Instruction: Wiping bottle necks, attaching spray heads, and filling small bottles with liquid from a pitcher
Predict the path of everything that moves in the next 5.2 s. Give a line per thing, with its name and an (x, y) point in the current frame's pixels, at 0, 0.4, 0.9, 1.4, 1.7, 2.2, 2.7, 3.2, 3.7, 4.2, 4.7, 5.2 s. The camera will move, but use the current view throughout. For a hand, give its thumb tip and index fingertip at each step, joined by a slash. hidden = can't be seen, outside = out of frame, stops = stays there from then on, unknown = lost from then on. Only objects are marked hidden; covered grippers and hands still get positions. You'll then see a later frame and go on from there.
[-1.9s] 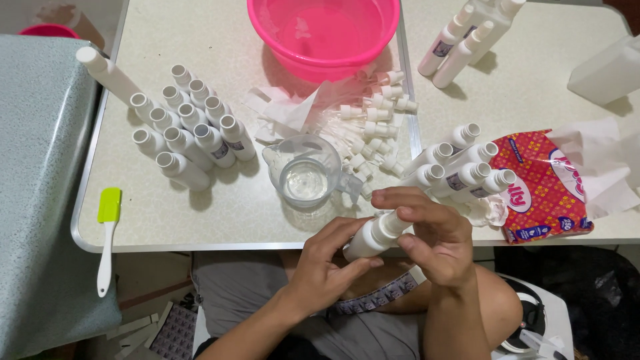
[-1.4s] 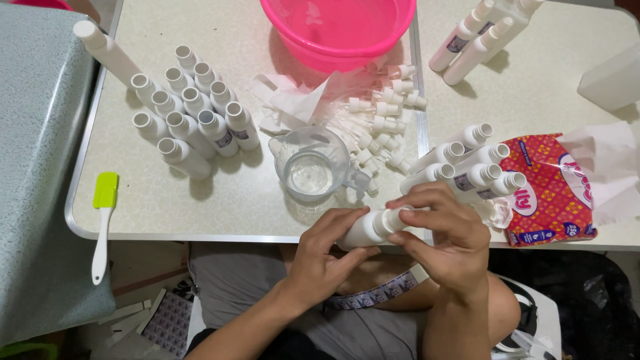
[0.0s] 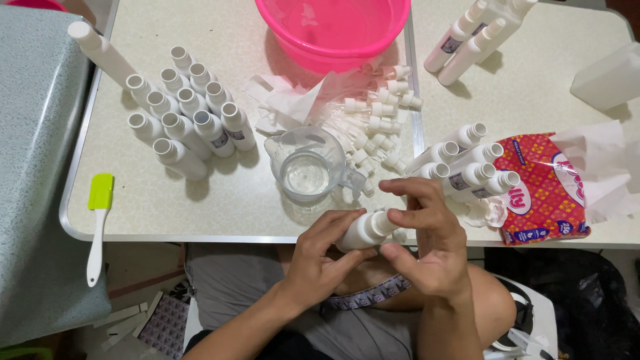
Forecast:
white spray bottle: (365, 231) (371, 247) (373, 249) (361, 277) (353, 263) (337, 255) (356, 267) (317, 229) (285, 225) (297, 231) (292, 230) (280, 227)
crumpled white tissue: (490, 212) (490, 212) (490, 212) (490, 212) (490, 212) (490, 212) (501, 227) (368, 232) (357, 238) (369, 248) (369, 264) (371, 252)
left hand: (369, 248)/(365, 210) (372, 272)/(381, 238) (367, 272)/(376, 241) (372, 325)/(367, 305) (376, 279)/(377, 245) (374, 286)/(368, 262) (394, 298)/(386, 278) (361, 242)/(345, 231) (333, 230)/(310, 223) (342, 244)/(323, 233) (343, 244)/(320, 230) (334, 243)/(309, 231)
right hand: (380, 244)/(394, 217) (398, 250)/(397, 223) (389, 250)/(369, 232) (380, 285)/(352, 261) (364, 269)/(347, 247) (514, 215)/(522, 208) (499, 239)/(498, 231) (386, 259)/(376, 234) (371, 266)/(376, 230) (390, 241)/(390, 236) (381, 290)/(368, 254) (468, 262)/(415, 201)

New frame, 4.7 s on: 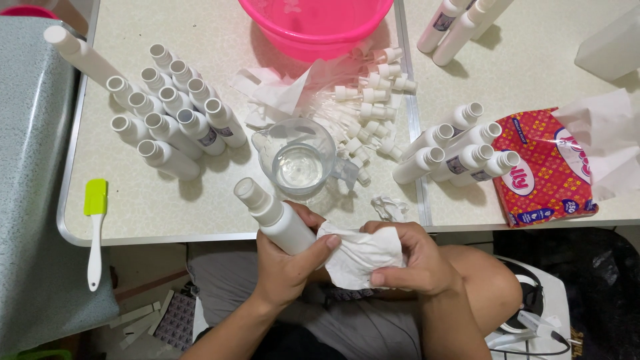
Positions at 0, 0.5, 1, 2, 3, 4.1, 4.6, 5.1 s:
white spray bottle: (282, 225) (270, 223) (277, 220) (342, 236) (359, 251) (415, 250) (372, 259) (366, 264)
crumpled white tissue: (361, 256) (362, 244) (388, 234) (374, 246) (349, 290) (344, 232) (317, 265) (344, 302)
left hand: (336, 237)/(311, 224) (326, 236)/(300, 225) (328, 230)/(307, 222) (332, 264)/(341, 194) (352, 275)/(369, 260) (321, 247)/(323, 229) (332, 273)/(335, 242) (383, 303)/(385, 263)
right hand: (376, 282)/(363, 245) (463, 249)/(407, 188) (435, 238)/(436, 207) (359, 257)/(364, 216) (421, 254)/(379, 208) (459, 241)/(440, 210) (393, 246)/(379, 223) (368, 289)/(355, 248)

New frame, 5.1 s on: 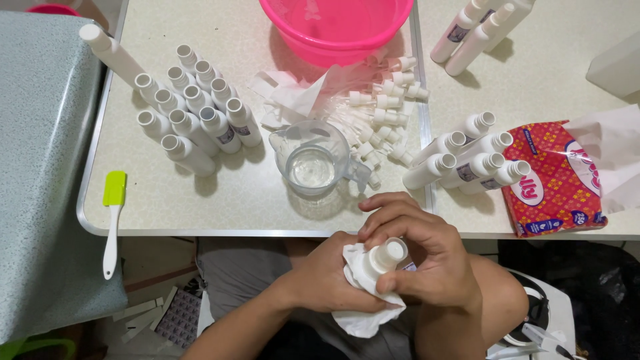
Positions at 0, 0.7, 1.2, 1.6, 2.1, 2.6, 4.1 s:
white spray bottle: (378, 265) (373, 252) (377, 219) (390, 246) (384, 265) (371, 291) (369, 261)
crumpled white tissue: (364, 295) (359, 284) (362, 236) (371, 290) (362, 307) (351, 321) (361, 298)
left hand: (393, 304)/(395, 265) (383, 286)/(370, 267) (392, 246)/(382, 234) (396, 292)/(397, 275) (394, 316)/(397, 298) (380, 338)/(382, 325) (386, 295)/(373, 283)
right hand: (381, 288)/(368, 248) (367, 270)/(362, 240) (366, 230)/(375, 207) (400, 263)/(381, 237) (406, 272)/(373, 250) (393, 303)/(357, 277) (371, 271)/(364, 241)

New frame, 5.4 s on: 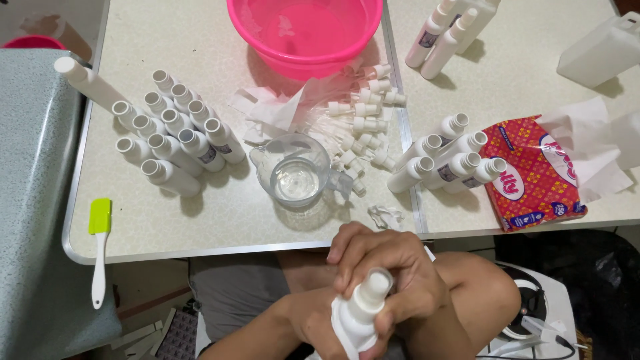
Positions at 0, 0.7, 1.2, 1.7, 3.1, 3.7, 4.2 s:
white spray bottle: (360, 311) (378, 279) (366, 323) (351, 285) (360, 319) (353, 264) (360, 292)
crumpled white tissue: (343, 332) (349, 320) (346, 327) (341, 308) (338, 330) (347, 308) (352, 317)
left hand: outside/(369, 348) (370, 339)/(379, 326) (377, 351)/(396, 301) (366, 310)/(373, 284) (365, 355)/(380, 321) (370, 309)/(366, 292) (384, 330)/(366, 309)
right hand: (382, 328)/(351, 291) (399, 284)/(378, 247) (382, 346)/(357, 300) (351, 307)/(350, 267) (381, 344)/(358, 294) (365, 273)/(347, 249) (375, 311)/(354, 271)

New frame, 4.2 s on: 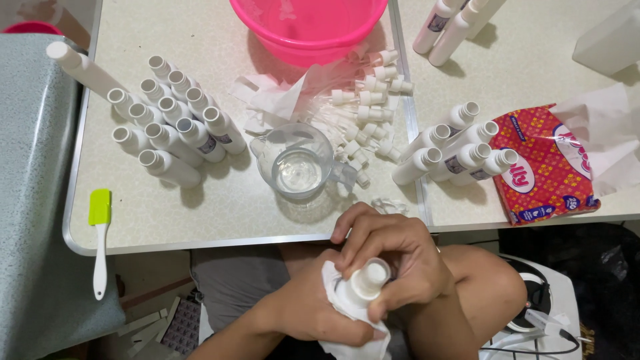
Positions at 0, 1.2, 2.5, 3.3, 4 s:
white spray bottle: (360, 290) (358, 284) (396, 268) (395, 275) (378, 281)
crumpled white tissue: (352, 315) (314, 249) (370, 278) (358, 279) (337, 290)
left hand: (384, 329)/(366, 306) (266, 216)/(328, 194) (306, 219)/(391, 224) (295, 214)/(388, 214) (298, 210)/(390, 215)
right hand: (375, 312)/(354, 268) (375, 325)/(373, 268) (402, 288)/(412, 233) (402, 304)/(414, 250) (381, 320)/(404, 272)

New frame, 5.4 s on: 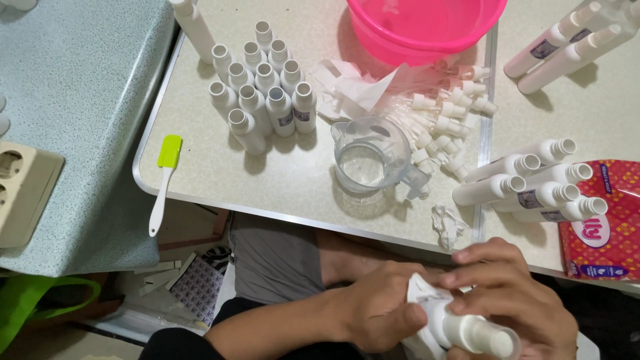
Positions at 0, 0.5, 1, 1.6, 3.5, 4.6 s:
white spray bottle: (450, 325) (446, 348) (451, 336) (454, 338) (525, 342) (501, 301)
crumpled white tissue: (423, 310) (420, 336) (417, 323) (416, 324) (383, 278) (476, 292)
left hand: (424, 313)/(451, 306) outside/(466, 327) (434, 357)/(447, 325) (426, 356)/(427, 327) (375, 269)/(388, 270) (418, 314)/(477, 292)
right hand: (452, 353)/(454, 310) (509, 354)/(469, 358) (477, 342)/(458, 329) (476, 346)/(456, 320) (599, 354)/(568, 340) (476, 317)/(504, 277)

